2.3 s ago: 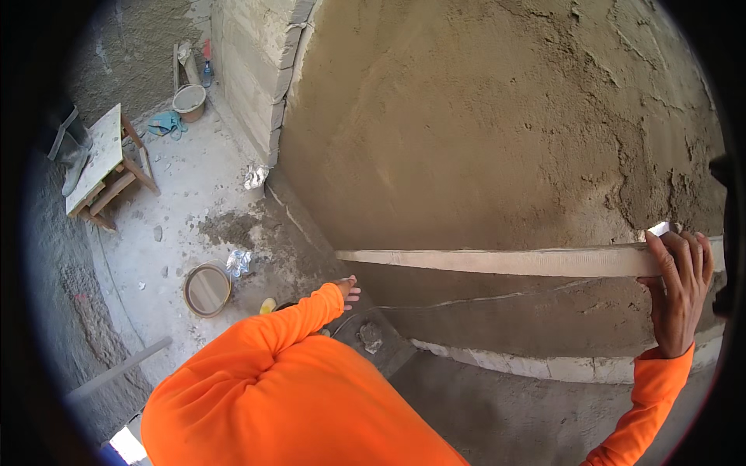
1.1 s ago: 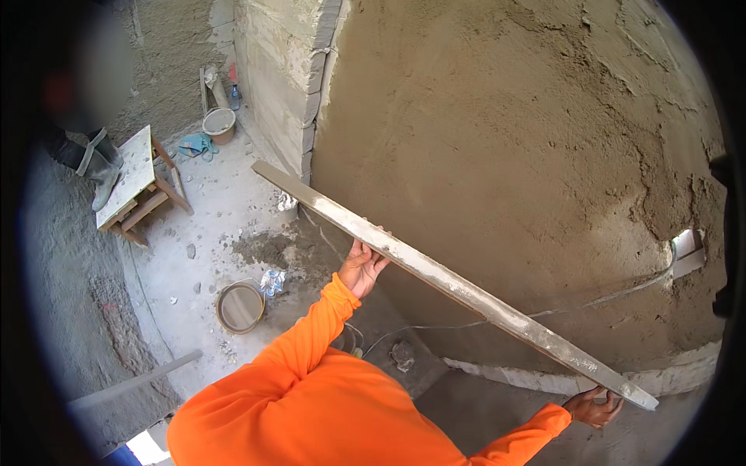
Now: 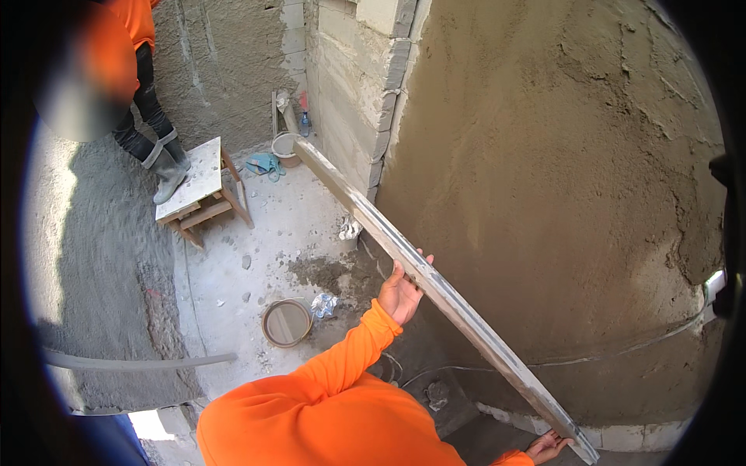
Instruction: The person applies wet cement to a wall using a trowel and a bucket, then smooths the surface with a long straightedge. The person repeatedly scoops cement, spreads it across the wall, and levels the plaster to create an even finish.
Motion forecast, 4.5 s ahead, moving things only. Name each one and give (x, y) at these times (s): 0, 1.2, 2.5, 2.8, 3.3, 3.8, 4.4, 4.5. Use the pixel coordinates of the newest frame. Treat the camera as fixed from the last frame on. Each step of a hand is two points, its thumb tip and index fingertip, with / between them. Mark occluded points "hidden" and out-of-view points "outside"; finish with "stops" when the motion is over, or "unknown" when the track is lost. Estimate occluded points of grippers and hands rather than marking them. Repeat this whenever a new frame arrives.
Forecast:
long metal straightedge: (449, 301) (662, 209) (676, 211) (699, 157) (677, 168) (689, 143) hidden hidden
left hand: (394, 260)/(411, 248) (613, 142)/(588, 132) (606, 117)/(585, 109) (609, 30)/(564, 13) (615, 88)/(568, 51) (618, 53)/(566, 15) (619, 20)/outside (618, 18)/outside

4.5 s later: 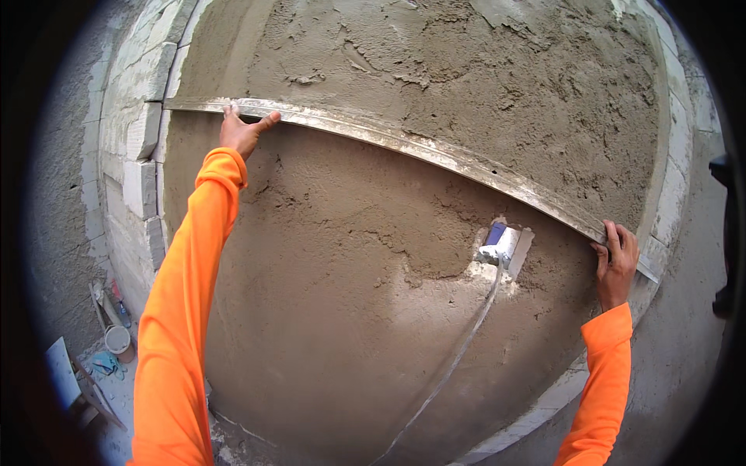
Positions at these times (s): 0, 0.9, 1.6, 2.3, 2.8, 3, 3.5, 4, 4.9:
long metal straightedge: (420, 148) (387, 145) (378, 79) (437, 74) (441, 44) (439, 72) (440, 31) (460, 9) outside
left hand: (277, 114)/(230, 106) (314, 125)/(255, 115) (297, 66)/(250, 66) (292, 49)/(246, 51) (302, 25)/(257, 36) (317, 50)/(264, 50) (313, 13)/(268, 22) outside/(283, 3) outside
right hand: (602, 247)/(610, 224) (617, 265)/(621, 243) (625, 220)/(625, 195) (624, 183)/(627, 160) (629, 156)/(630, 132) (637, 195)/(640, 170) (636, 151)/(637, 126) (632, 113)/(635, 92) (631, 69)/(632, 48)

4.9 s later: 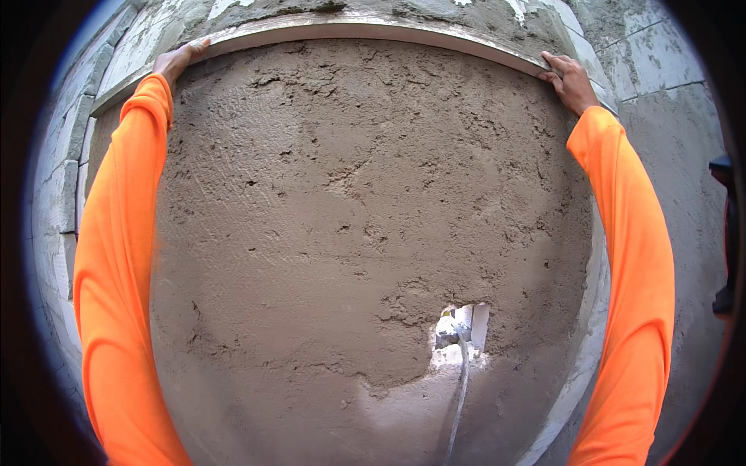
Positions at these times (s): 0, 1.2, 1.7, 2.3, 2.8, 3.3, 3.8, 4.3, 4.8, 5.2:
long metal straightedge: (356, 26) (333, 156) (338, 365) outside outside outside (527, 462) (610, 453) outside outside
left hand: (208, 38)/(182, 57) (200, 170)/(147, 174) (204, 400)/(170, 396) outside unknown
right hand: (545, 75)/(542, 52) (570, 194)/(569, 169) (587, 287)/(579, 266) (416, 420)/(367, 424) outside outside outside outside outside outside

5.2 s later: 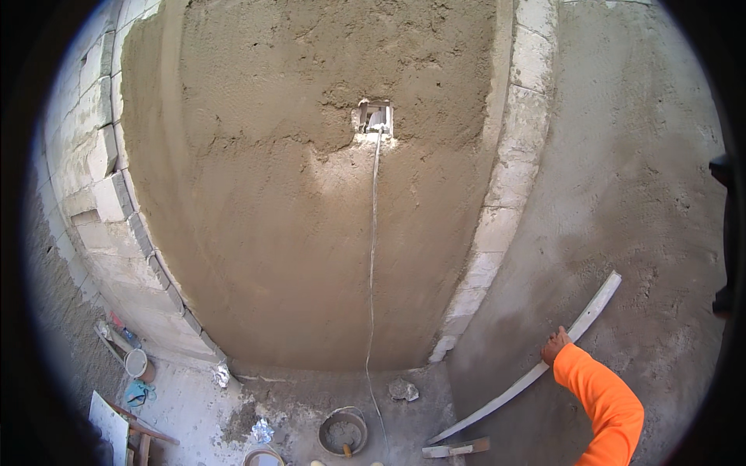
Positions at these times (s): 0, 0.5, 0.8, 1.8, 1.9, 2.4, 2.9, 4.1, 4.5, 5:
wooden-handled trowel: (346, 445) (346, 445) (346, 445) (336, 425) (333, 439) (347, 443) (368, 456) (320, 379) (364, 197) (298, 154)
cement bucket with wire handle: (343, 435) (343, 435) (343, 435) (343, 435) (343, 435) (342, 432) (351, 437) (270, 388) hidden hidden
left hand: (301, 455)/(290, 451) outside outside outside outside (328, 421)/(323, 419) (348, 449)/(340, 441) (253, 400)/(253, 402) (229, 404)/(230, 406) (214, 411)/(214, 412)
right hand: (546, 354)/(549, 352) (525, 368)/(532, 361) (415, 437)/(410, 434) (344, 436)/(347, 436) (343, 446)/(347, 445) (358, 453)/(358, 450) outside/(379, 462) (331, 395)/(329, 399) (357, 201)/(382, 195) (294, 197)/(309, 185)

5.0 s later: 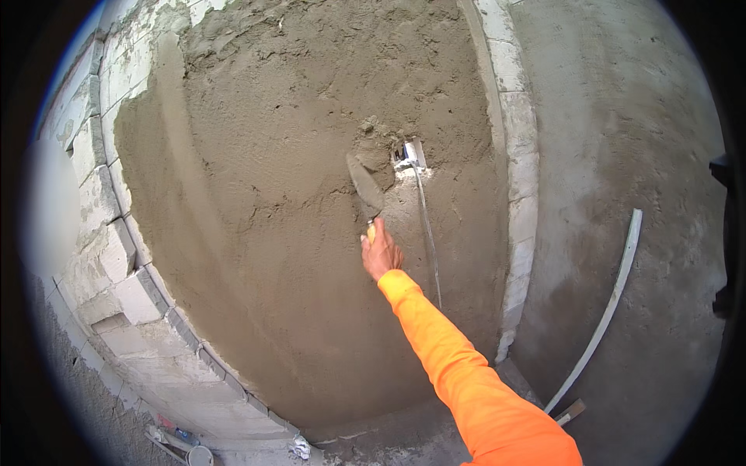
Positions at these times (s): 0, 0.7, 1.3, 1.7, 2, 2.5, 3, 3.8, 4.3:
wooden-handled trowel: (369, 200) outside (420, 458) (421, 455) (413, 366) (508, 88) (335, 379) (411, 438) (411, 445)
cement bucket with wire handle: hidden outside (395, 449) (402, 442) hidden hidden hidden (382, 448) (396, 435)
left hand: outside outside (375, 451)/(365, 461) (374, 449)/(372, 452) (355, 458)/(354, 459) outside outside (363, 447)/(354, 456) (365, 438)/(363, 443)
right hand: (364, 244)/(375, 229) outside (434, 457)/(434, 452) (429, 454)/(440, 456) (425, 374)/(421, 382) (464, 104)/(484, 101) (354, 399)/(357, 390) (429, 445)/(432, 439) (426, 452)/(434, 454)

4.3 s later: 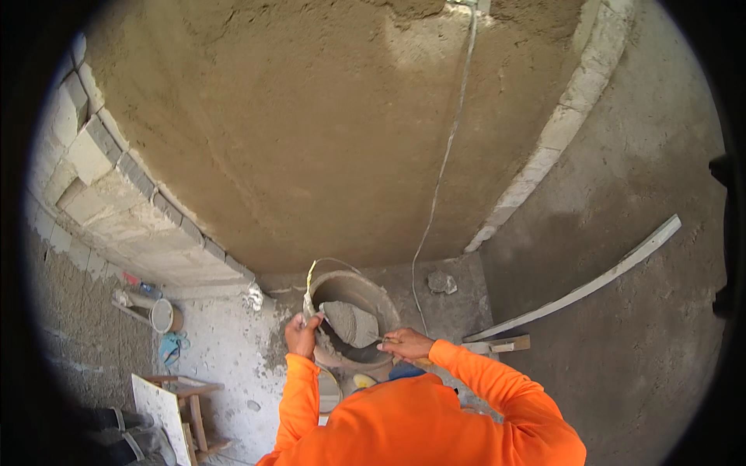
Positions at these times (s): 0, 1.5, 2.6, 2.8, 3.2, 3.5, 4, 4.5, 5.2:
wooden-handled trowel: (366, 333) (307, 356) (368, 304) (415, 199) (646, 23) outside outside hidden outside
cement bucket with wire handle: (353, 322) (302, 373) (334, 325) (316, 323) hidden hidden hidden hidden hidden
left hand: (319, 315)/(316, 321) (273, 378)/(271, 383) (297, 329)/(293, 329) (284, 336)/(283, 334) (272, 329)/(270, 327) (268, 328)/(266, 327) (261, 337)/(259, 337) (267, 333)/(264, 333) (268, 333)/(264, 334)
right hand: (380, 346)/(387, 349) (332, 361)/(334, 358) (385, 315)/(388, 324) (433, 233)/(417, 231) (598, 2)/(618, 17) outside outside unknown

